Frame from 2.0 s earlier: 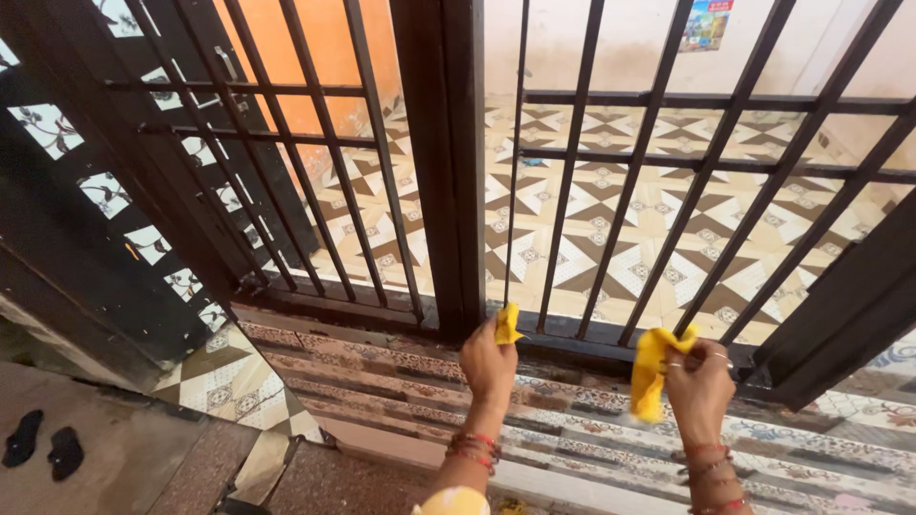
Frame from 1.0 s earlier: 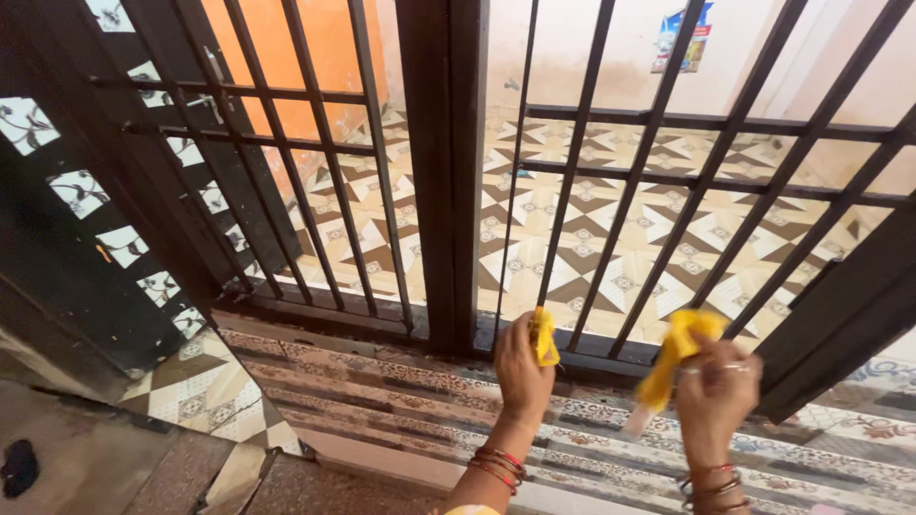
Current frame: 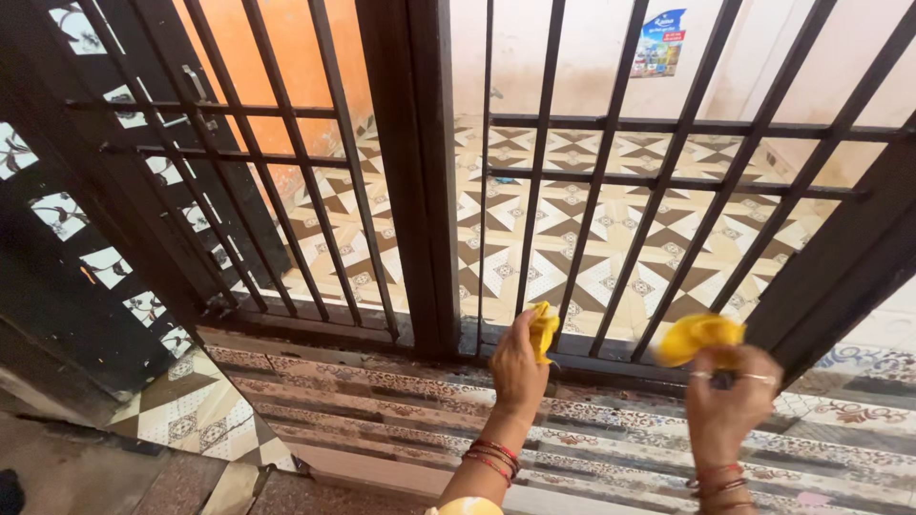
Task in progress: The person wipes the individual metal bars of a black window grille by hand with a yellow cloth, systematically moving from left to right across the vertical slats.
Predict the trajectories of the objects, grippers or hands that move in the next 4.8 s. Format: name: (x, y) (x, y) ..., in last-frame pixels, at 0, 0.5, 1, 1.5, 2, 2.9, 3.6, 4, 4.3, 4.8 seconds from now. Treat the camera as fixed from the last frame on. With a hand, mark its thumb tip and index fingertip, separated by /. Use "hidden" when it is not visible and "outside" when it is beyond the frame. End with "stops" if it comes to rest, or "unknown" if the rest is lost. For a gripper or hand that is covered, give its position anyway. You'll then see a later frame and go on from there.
yellow cloth: (697, 338) (680, 337) (772, 334) (726, 352) (696, 383) hidden (727, 392) (742, 325) (718, 356) (705, 314)
left hand: (542, 343)/(532, 314) (560, 360)/(544, 348) (541, 345)/(539, 351) (545, 341)/(541, 348) (546, 344)/(545, 351) (544, 341)/(542, 346) (553, 346)/(550, 348) stops
right hand: (703, 350)/(717, 351) (683, 361)/(684, 333) (781, 355)/(779, 350) (718, 364)/(724, 358) (672, 407)/(675, 379) (499, 392)/(501, 359) (730, 400)/(732, 388) (734, 333)/(745, 325) (715, 365)/(724, 360) (694, 321)/(704, 318)

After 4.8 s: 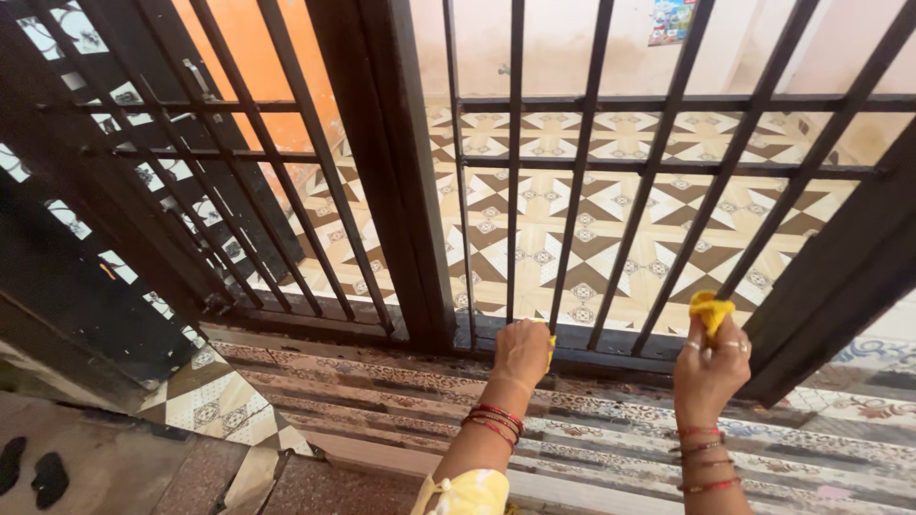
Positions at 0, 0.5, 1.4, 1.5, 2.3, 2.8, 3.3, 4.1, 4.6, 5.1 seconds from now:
yellow cloth: (548, 336) (542, 324) (533, 325) (536, 335) (570, 305) (503, 308) (520, 302) (479, 295) (482, 334) (509, 338)
yellow cloth: (710, 310) (700, 355) (646, 341) (652, 348) stops
left hand: (551, 342)/(544, 345) (547, 335)/(544, 341) (541, 344)/(534, 323) (542, 342)/(540, 334) (569, 307)/(555, 297) (494, 325)/(482, 299) (518, 302)/(508, 291) (479, 299)/(477, 296) (481, 339)/(472, 343) (504, 347)/(498, 321)
right hand: (697, 317)/(709, 315) (683, 356)/(702, 353) (638, 353)/(652, 343) (649, 371)/(653, 349) (656, 370)/(651, 356) (650, 371)/(648, 361) (652, 368)/(647, 361) (647, 375)/(647, 358) (649, 377)/(646, 359) (649, 378)/(651, 348)

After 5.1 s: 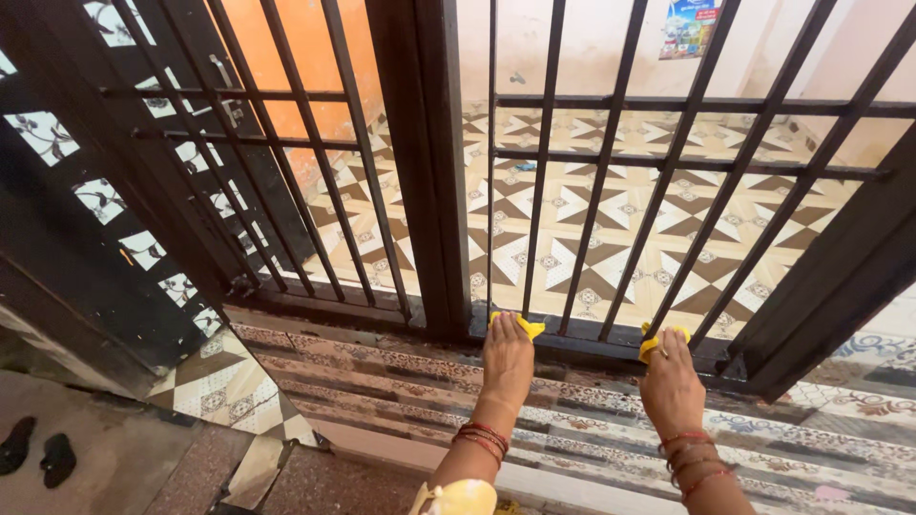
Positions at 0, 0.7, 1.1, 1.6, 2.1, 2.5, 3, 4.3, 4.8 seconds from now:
yellow cloth: (657, 340) (579, 346) (612, 349) (657, 353) (766, 362) (729, 353) (731, 324) (650, 291) (643, 333)
right hand: (655, 368)/(658, 339) (581, 367)/(580, 339) (493, 359)/(493, 324) (656, 379)/(657, 355) (774, 388)/(785, 367) (734, 361)/(739, 352) (726, 332)/(748, 320) (652, 292)/(659, 287) (648, 357)/(651, 332)

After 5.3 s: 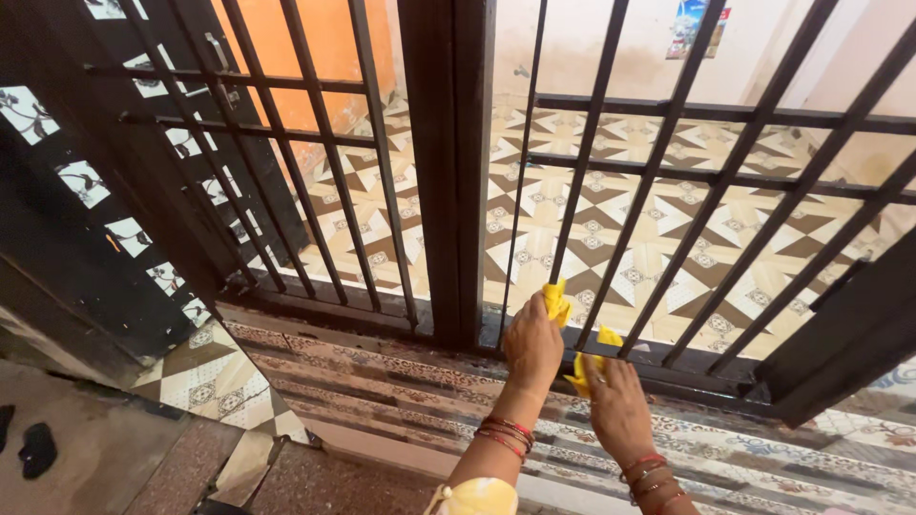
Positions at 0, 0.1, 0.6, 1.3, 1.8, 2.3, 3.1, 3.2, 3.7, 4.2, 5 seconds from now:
yellow cloth: (555, 303) (557, 299) (560, 301) (546, 325) (510, 294) (508, 328) (551, 317) (549, 320) (604, 308) (602, 314) (591, 343)
yellow cloth: (590, 366) (574, 357) (655, 380) (776, 416) (801, 335) (781, 384) (722, 352) (723, 357) (702, 310) (676, 345) (638, 328)
left hand: (552, 317)/(543, 292) (555, 314)/(543, 292) (556, 317)/(547, 295) (543, 331)/(535, 308) (509, 301)/(484, 284) (510, 340)/(499, 322) (554, 325)/(539, 311) (551, 331)/(538, 320) (606, 323)/(592, 305) (601, 326)/(589, 310) (575, 353)/(572, 323)
right hand: (599, 389)/(588, 353) (581, 379)/(568, 346) (529, 373)/(527, 355) (778, 429)/(798, 416) (800, 344)/(811, 343) (782, 388)/(786, 383) (722, 358)/(733, 361) (724, 368)/(739, 356) (700, 315)/(709, 309) (676, 352)/(688, 349) (637, 331)/(647, 333)

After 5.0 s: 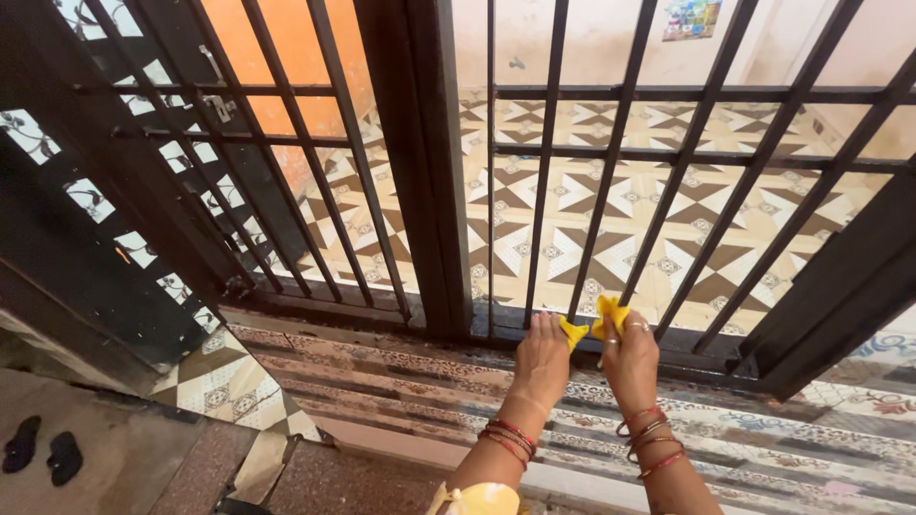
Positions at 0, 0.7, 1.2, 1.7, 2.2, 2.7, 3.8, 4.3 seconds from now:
yellow cloth: (570, 333) (568, 329) (567, 327) (569, 329) (565, 324) (566, 325) (562, 327) (553, 323)
yellow cloth: (610, 316) (667, 312) (663, 354) (648, 359) (728, 382) (699, 361) (675, 373) (673, 370)
right hand: (609, 319)/(618, 320) (663, 314)/(671, 319) (666, 362)/(674, 346) (665, 369)/(665, 336) (715, 397)/(728, 372) (716, 383)/(710, 353) (680, 398)/(685, 358) (530, 362)/(533, 331)

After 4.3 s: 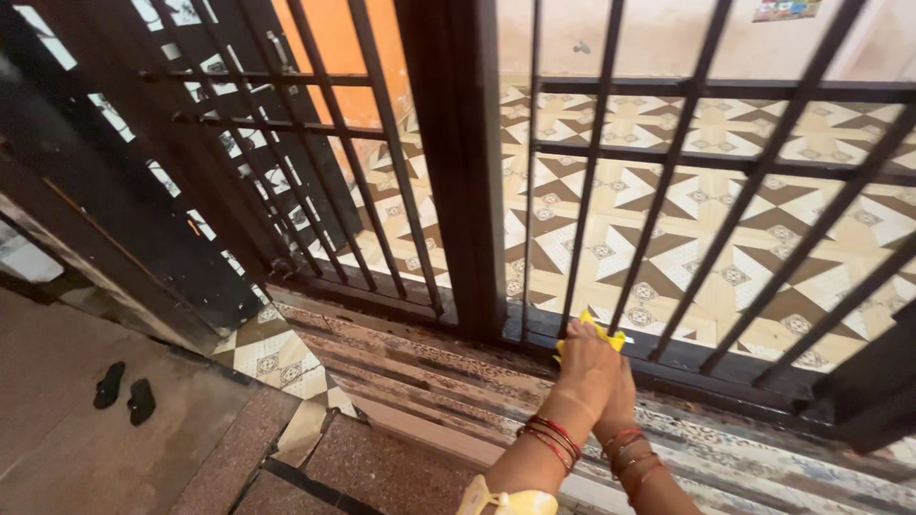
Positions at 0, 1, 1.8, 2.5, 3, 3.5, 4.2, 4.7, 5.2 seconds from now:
yellow cloth: (601, 335) (622, 349) (575, 315) (624, 336) (629, 330) (620, 340) (610, 344) stops
yellow cloth: (739, 407) (735, 397) (832, 383) (831, 376) (767, 373) (767, 392) (730, 390) (619, 351) (541, 323)
left hand: (609, 354)/(596, 336) (605, 354)/(601, 325) (581, 328)/(568, 321) (630, 345)/(620, 318) (624, 345)/(616, 333) (607, 350)/(606, 320) (601, 362)/(599, 329) (618, 362)/(606, 341) (605, 354)/(599, 331)
right hand: (571, 375)/(578, 342) (729, 417)/(742, 393) (830, 396)/(852, 390) (826, 370)/(828, 363) (771, 368)/(788, 373) (761, 414)/(777, 378) (720, 426)/(727, 388) (577, 394)/(582, 352) (523, 366)/(537, 327)

